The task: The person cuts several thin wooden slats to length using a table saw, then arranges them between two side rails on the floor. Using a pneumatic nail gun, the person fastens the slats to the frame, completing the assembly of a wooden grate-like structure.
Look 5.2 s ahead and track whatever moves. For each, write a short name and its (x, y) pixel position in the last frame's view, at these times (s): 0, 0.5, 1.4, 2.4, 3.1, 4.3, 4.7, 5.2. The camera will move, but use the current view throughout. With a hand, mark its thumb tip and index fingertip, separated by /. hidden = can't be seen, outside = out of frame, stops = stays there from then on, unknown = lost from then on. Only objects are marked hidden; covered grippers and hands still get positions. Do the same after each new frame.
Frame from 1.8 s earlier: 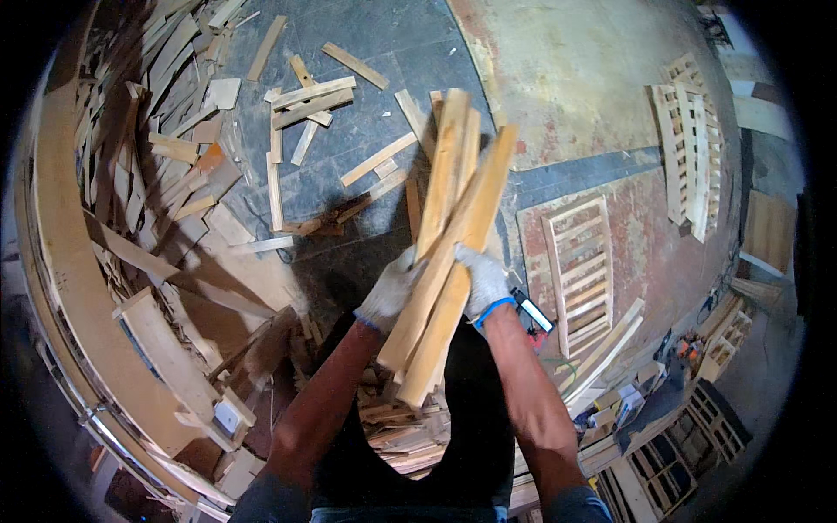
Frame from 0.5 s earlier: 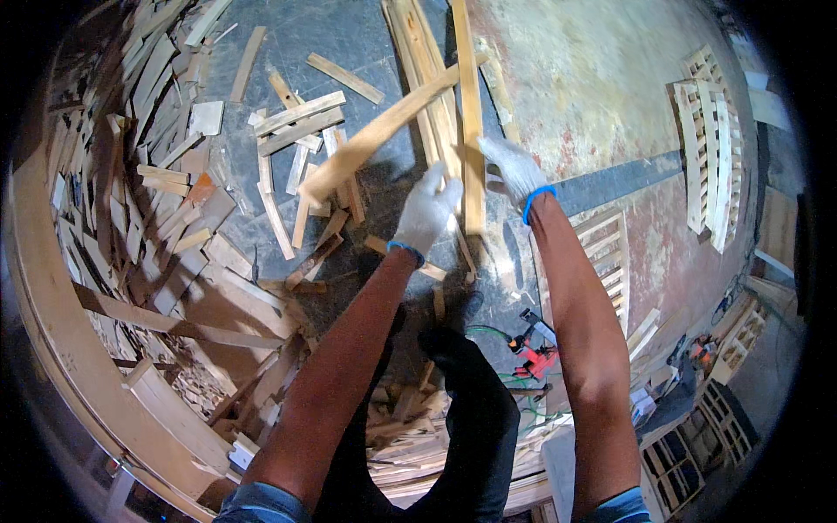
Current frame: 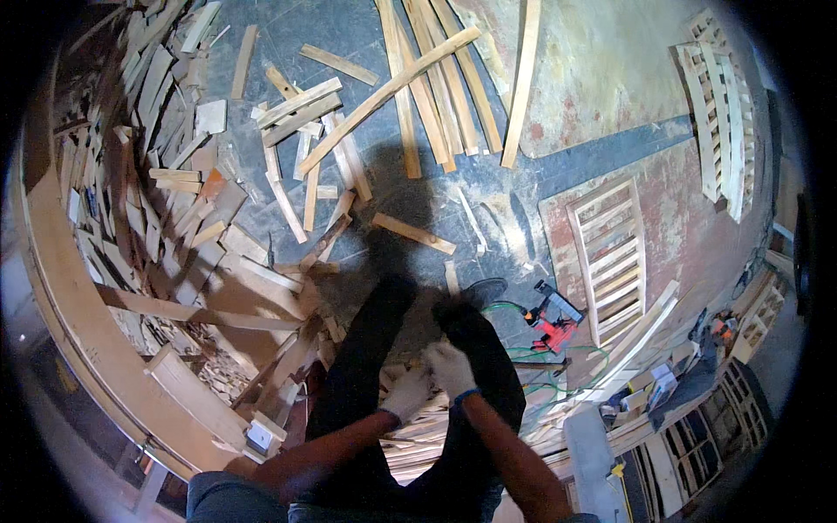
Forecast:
long wooden slat: (379, 98) (379, 98) (379, 98) (419, 60) hidden hidden hidden hidden
long wooden slat: (526, 65) (526, 65) (526, 65) (492, 65) hidden hidden hidden hidden
left hand: (428, 385)/(427, 379) (444, 462)/(441, 454) (455, 178)/(446, 175) (378, 81)/(378, 60) (594, 205)/(604, 196) (599, 207)/(603, 209) (590, 206)/(597, 211) (600, 190)/(615, 185)
right hand: (428, 350)/(427, 352) (437, 454)/(431, 447) (539, 245)/(535, 249) (466, 135)/(476, 126) (566, 314)/(562, 318) (296, 409)/(284, 403) (248, 429)/(238, 425) (445, 375)/(441, 375)

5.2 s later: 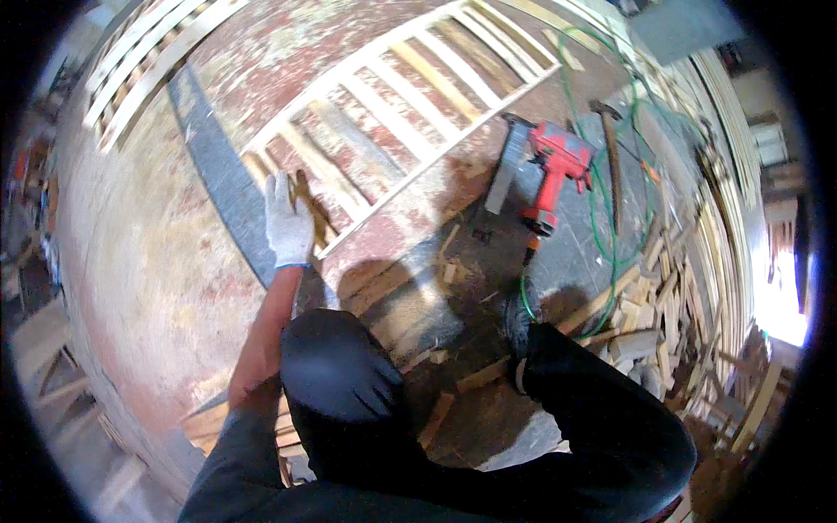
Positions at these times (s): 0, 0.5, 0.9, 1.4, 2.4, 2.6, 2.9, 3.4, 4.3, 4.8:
long wooden slat: hidden (265, 421) (265, 421) (265, 421) (265, 421) (265, 421) (267, 436) (273, 430) (255, 270) (262, 256)
slatted wooden frame: (390, 111) (373, 123) (271, 210) (282, 227) (297, 237) (286, 229) (292, 219) (286, 228) (289, 247) (289, 247)
left hand: (295, 198)/(277, 175) (273, 215)/(245, 196) (182, 339)/(170, 330) (188, 348)/(191, 357) (199, 348)/(207, 358) (192, 361)/(194, 360) (260, 420)/(244, 419) (280, 431)/(268, 427) (324, 228)/(311, 217) (320, 222)/(308, 211)
right hand: (625, 368)/(625, 369) (556, 225)/(560, 223) (492, 172)/(496, 173) (366, 136)/(384, 120) (402, 135)/(413, 131) (403, 123)/(412, 125) (418, 149)/(430, 147) (397, 162)/(408, 134) (413, 146)/(409, 144) (412, 143)/(409, 132)

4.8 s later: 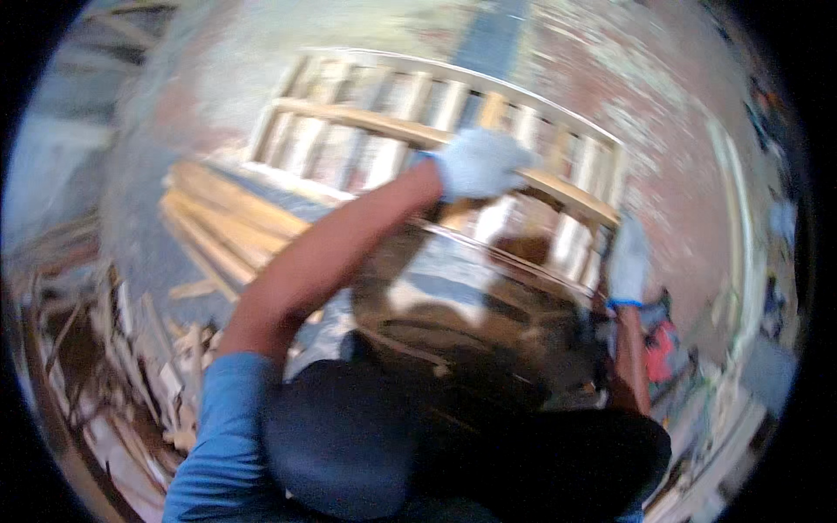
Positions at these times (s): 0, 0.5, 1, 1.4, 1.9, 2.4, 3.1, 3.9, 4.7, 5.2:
long wooden slat: (442, 141) (462, 141) (468, 120) (460, 119) (466, 119) (463, 135) (445, 128) (437, 143) (459, 154) (448, 150)
left hand: (519, 183)/(516, 163) (510, 167)/(509, 149) (516, 136)/(512, 117) (517, 138)/(512, 120) (571, 162)/(565, 143) (569, 179)/(567, 170) (517, 175)/(506, 155) (451, 153)/(432, 141) (538, 198)/(536, 177) (534, 190)/(530, 182)
right hand: (621, 223)/(622, 213) (581, 248)/(585, 253) (583, 243)/(585, 247) (585, 245)/(589, 241) (587, 247)/(594, 239) (582, 246)/(592, 241) (593, 261)/(593, 269) (588, 256)/(593, 253) (576, 245)/(586, 237) (583, 250)/(586, 244)

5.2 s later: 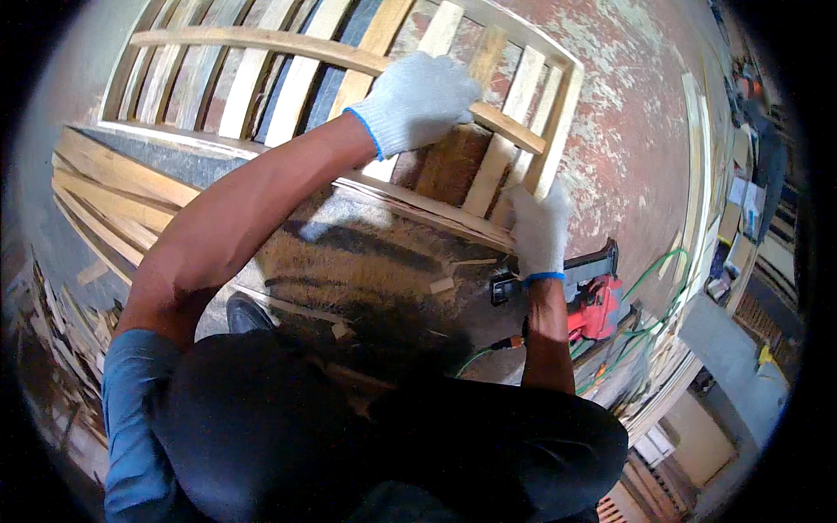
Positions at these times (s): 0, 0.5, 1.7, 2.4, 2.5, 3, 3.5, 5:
long wooden slat: (337, 55) (334, 55) (333, 63) (332, 63) (332, 61) (333, 62) (326, 61) (404, 57)
slatted wooden frame: (333, 85) (333, 85) (345, 67) (358, 71) (360, 70) (371, 73) (381, 74) (461, 104)
red pneumatic nail gun: (586, 303) (586, 303) (592, 256) (597, 236) (598, 234) (604, 229) (603, 226) (586, 263)
left hand: (455, 106)/(450, 96) (453, 102)/(455, 99) (428, 102)/(435, 80) (429, 104)/(437, 83) (428, 105)/(437, 81) (425, 103)/(437, 80) (422, 102)/(433, 79) (411, 79)/(422, 60)
right hand: (517, 189)/(521, 179) (548, 211)/(545, 199) (595, 282)/(581, 288) (601, 264)/(578, 252) (602, 262)/(581, 257) (610, 258)/(592, 269) (611, 254)/(591, 265) (582, 339)/(579, 330)

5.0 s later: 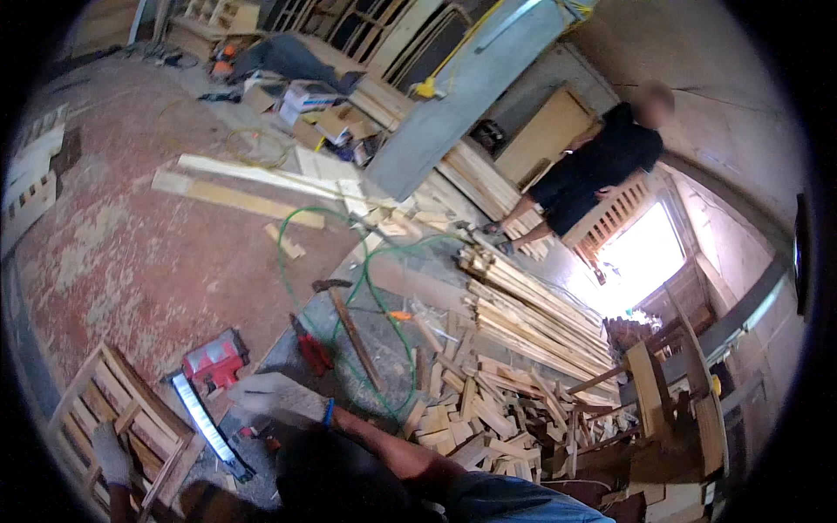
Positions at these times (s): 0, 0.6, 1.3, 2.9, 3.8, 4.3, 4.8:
long wooden slat: (115, 429) (121, 424) (102, 478) (102, 478) (102, 478) (122, 512) (116, 504)
slatted wooden frame: (120, 438) (120, 438) (120, 438) (120, 438) (112, 490) (132, 513) (131, 504)
left hand: (123, 437)/(114, 425) (131, 437)/(125, 426) (138, 508)/(148, 517) unknown
right hand: (247, 414)/(245, 413) (253, 424)/(252, 427) (222, 433)/(221, 441) (182, 420)/(195, 407) (202, 438)/(207, 434) (230, 491)/(236, 496) (245, 489)/(247, 494)

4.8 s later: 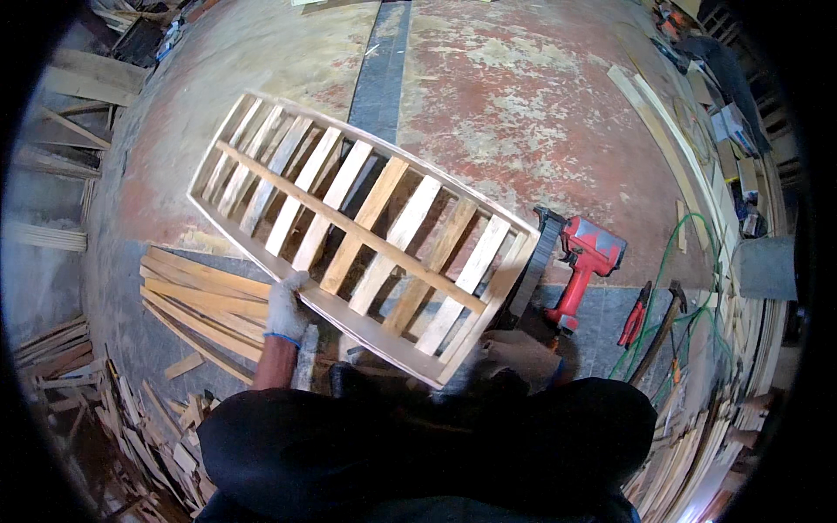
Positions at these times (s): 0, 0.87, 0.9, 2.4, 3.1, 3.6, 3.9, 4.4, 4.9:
long wooden slat: (333, 216) (430, 196) (429, 189) (356, 172) (351, 187) (353, 184) (337, 183) (357, 183) (353, 187)
slatted wooden frame: (343, 229) (417, 209) (414, 204) (344, 199) (340, 205) stops
left hand: (302, 272)/(304, 272) (369, 149)/(367, 144) (361, 140)/(360, 134) (404, 215)/(410, 183) (430, 213)/(427, 197) (438, 210)/(432, 199) (437, 211)/(427, 202) (437, 210)/(432, 194) (422, 164)/(412, 163)
right hand: (489, 342)/(475, 342) (506, 258)/(474, 250) (497, 256)/(466, 250) (459, 291)/(467, 276) (458, 291)/(467, 271) (467, 290)/(470, 269) (472, 289)/(472, 273) (510, 285)/(513, 272) (578, 295)/(580, 289)

